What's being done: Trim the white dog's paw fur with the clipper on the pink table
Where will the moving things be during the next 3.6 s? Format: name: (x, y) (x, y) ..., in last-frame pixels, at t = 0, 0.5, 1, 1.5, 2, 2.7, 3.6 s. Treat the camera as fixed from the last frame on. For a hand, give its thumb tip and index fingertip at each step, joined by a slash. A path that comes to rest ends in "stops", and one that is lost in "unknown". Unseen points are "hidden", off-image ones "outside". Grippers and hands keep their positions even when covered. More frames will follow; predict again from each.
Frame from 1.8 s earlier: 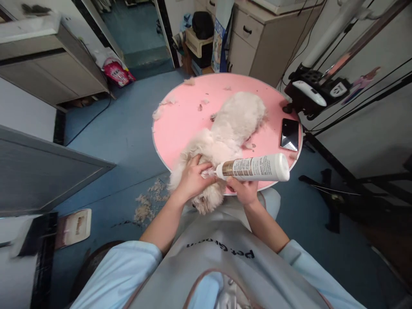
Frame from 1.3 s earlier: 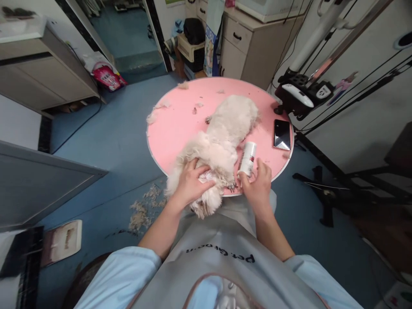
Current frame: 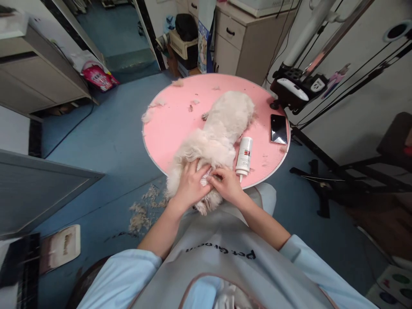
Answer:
right hand: (209, 177)/(209, 177) (210, 177)/(213, 181) (213, 180)/(213, 181) (217, 176)/(218, 182) (215, 176)/(217, 182) (215, 174)/(214, 178) (215, 177)/(212, 180)

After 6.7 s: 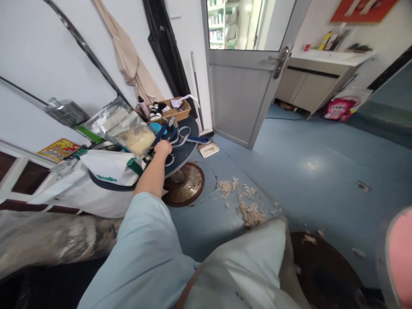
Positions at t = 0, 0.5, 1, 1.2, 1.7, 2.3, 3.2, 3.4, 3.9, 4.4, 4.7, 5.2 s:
scissor-like metal forceps: hidden hidden (243, 186) (266, 194) outside outside hidden hidden outside outside outside outside
left hand: (172, 144)/(168, 145) (178, 147)/(173, 147) (241, 179)/(240, 179) (273, 194)/(269, 190) outside outside unknown

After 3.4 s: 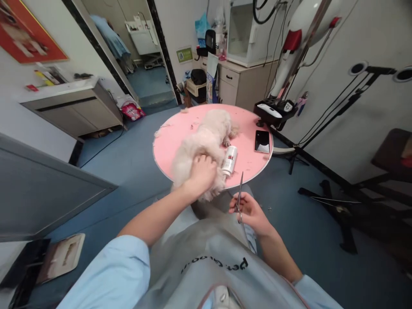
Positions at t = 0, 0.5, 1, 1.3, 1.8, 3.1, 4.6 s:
scissor-like metal forceps: (239, 197) (202, 171) (208, 188) (195, 193) (192, 187) (194, 193) (200, 193)
left hand: (216, 170)/(216, 168) (187, 182)/(189, 177) (193, 170)/(189, 166) (192, 173)/(187, 167) (193, 176)/(188, 167) stops
right hand: (237, 217)/(236, 200) (189, 175)/(193, 163) (198, 191)/(198, 188) (191, 206)/(189, 196) (188, 199)/(185, 195) (192, 205)/(189, 199) (203, 209)/(199, 202)

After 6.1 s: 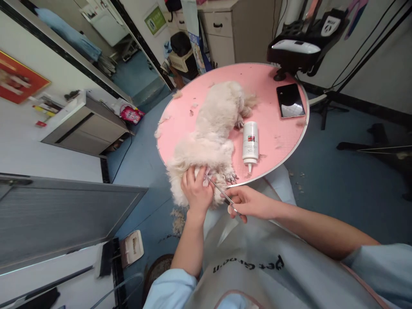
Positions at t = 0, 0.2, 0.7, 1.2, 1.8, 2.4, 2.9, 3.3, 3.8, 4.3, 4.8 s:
scissor-like metal forceps: (226, 197) (223, 192) (220, 193) (218, 192) (217, 191) (218, 194) (242, 170) (215, 156) (232, 175) (284, 229) (237, 173)
left hand: (213, 176)/(205, 167) (211, 177)/(205, 167) (212, 176)/(205, 167) (212, 175)/(205, 166) (212, 174)/(203, 164) (202, 175)/(208, 178) (159, 192)/(157, 191) (191, 190)/(192, 187) (195, 163)/(198, 161) (234, 188)/(239, 185) (202, 170)/(206, 164)
right hand: (228, 211)/(223, 207) (224, 205)/(221, 202) (219, 207)/(215, 202) (217, 202)/(211, 196) (215, 201)/(211, 194) (224, 203)/(217, 185) (226, 180)/(231, 186) (209, 166)/(214, 171) (215, 177)/(214, 170) (245, 194)/(238, 185) (223, 183)/(228, 167)

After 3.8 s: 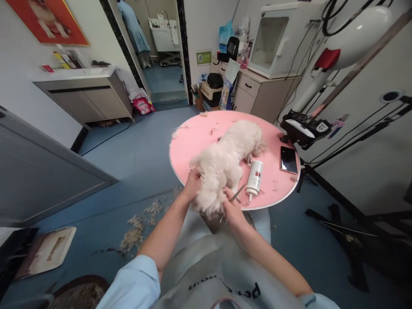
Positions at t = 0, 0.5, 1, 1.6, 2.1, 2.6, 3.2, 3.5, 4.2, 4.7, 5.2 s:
white ear powder bottle with nozzle: (254, 178) (254, 178) (254, 178) (254, 178) (254, 178) (254, 178) (254, 178) (263, 170) (247, 161) (253, 162) (285, 165)
scissor-like metal forceps: (234, 197) (279, 255) (239, 198) (237, 207) (237, 216) (233, 214) (252, 219) (250, 211) (245, 189) (249, 189) (271, 192)
small white dog: (225, 159) (234, 165) (230, 164) (230, 166) (229, 168) (228, 167) (227, 166) (229, 166) (224, 162) stops
left hand: (209, 174)/(211, 173) (236, 209)/(240, 208) (213, 182)/(216, 179) (209, 182)/(214, 180) (215, 186)/(214, 178) (207, 178)/(211, 180) (215, 185)/(214, 181) (223, 188)/(221, 180) (230, 191)/(228, 181) stops
right hand: (220, 193)/(218, 187) (249, 216)/(243, 207) (224, 202)/(232, 189) (219, 207)/(242, 187) (220, 214)/(235, 193) (216, 206)/(215, 200) (239, 214)/(237, 201) (256, 176)/(265, 175) (225, 179)/(229, 173) (230, 180)/(235, 174) (260, 175)/(265, 171)

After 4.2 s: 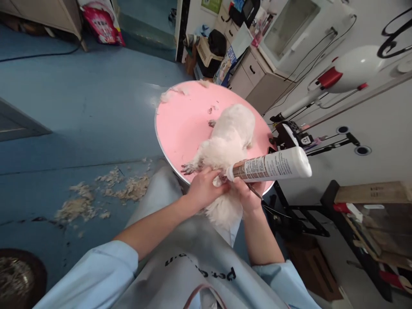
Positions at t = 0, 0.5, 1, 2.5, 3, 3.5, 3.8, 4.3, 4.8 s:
white ear powder bottle with nozzle: (270, 167) (275, 169) (287, 173) (255, 176) stops
scissor-like metal forceps: (256, 192) (260, 194) (264, 192) (215, 202) stops
left hand: (226, 185)/(225, 174) (225, 186)/(225, 174) (225, 186)/(221, 174) (209, 174)/(211, 177) (209, 176)/(209, 179) (210, 177)/(214, 179) (211, 176)/(213, 178) (207, 176)/(206, 182) (214, 179)/(211, 183)
right hand: (235, 177)/(238, 170) (240, 179)/(244, 173) (259, 176)/(262, 171) (213, 191)/(217, 178) (212, 191)/(216, 177) (211, 194)/(215, 179) stops

